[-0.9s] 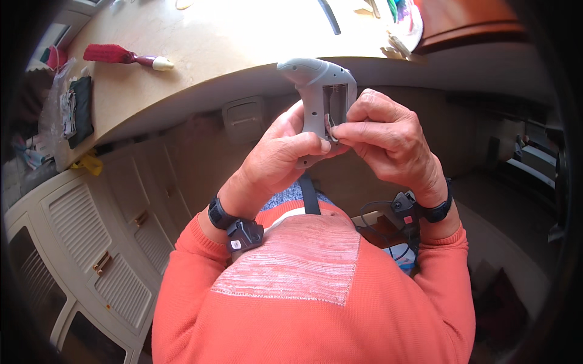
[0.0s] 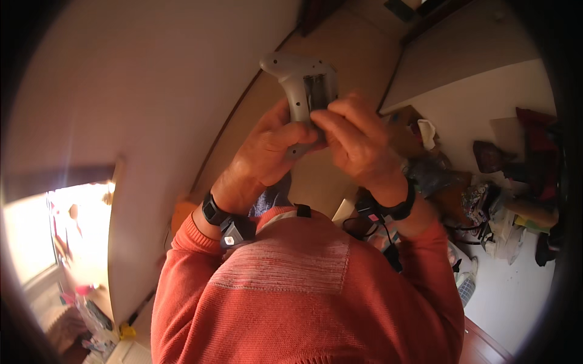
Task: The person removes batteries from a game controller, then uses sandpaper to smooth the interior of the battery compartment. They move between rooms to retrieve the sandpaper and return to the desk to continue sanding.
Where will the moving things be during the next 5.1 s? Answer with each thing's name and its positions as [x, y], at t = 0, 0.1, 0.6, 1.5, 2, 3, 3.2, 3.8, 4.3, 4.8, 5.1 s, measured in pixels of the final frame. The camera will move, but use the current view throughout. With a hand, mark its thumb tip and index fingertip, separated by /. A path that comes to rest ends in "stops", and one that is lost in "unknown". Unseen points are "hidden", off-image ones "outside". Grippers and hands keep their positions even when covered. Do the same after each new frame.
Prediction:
gray game controller: [308, 95] [343, 51] outside outside outside outside outside outside outside hidden hidden
small piece of sandpaper: [315, 122] [354, 72] outside outside outside outside outside outside outside hidden hidden
left hand: [307, 138]/[318, 107] [347, 73]/[353, 56] outside outside outside outside outside outside outside outside unknown
right hand: [322, 126]/[316, 122] [360, 70]/[355, 67] outside outside outside outside outside outside outside unknown

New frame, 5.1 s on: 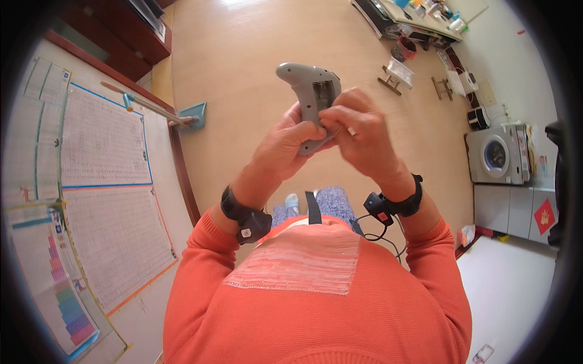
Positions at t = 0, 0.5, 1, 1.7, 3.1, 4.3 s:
gray game controller: [316, 98] outside outside outside outside outside
small piece of sandpaper: [322, 118] outside outside hidden outside outside
left hand: [321, 129]/[329, 101] outside outside outside outside outside
right hand: [330, 118]/[327, 117] outside outside outside outside outside

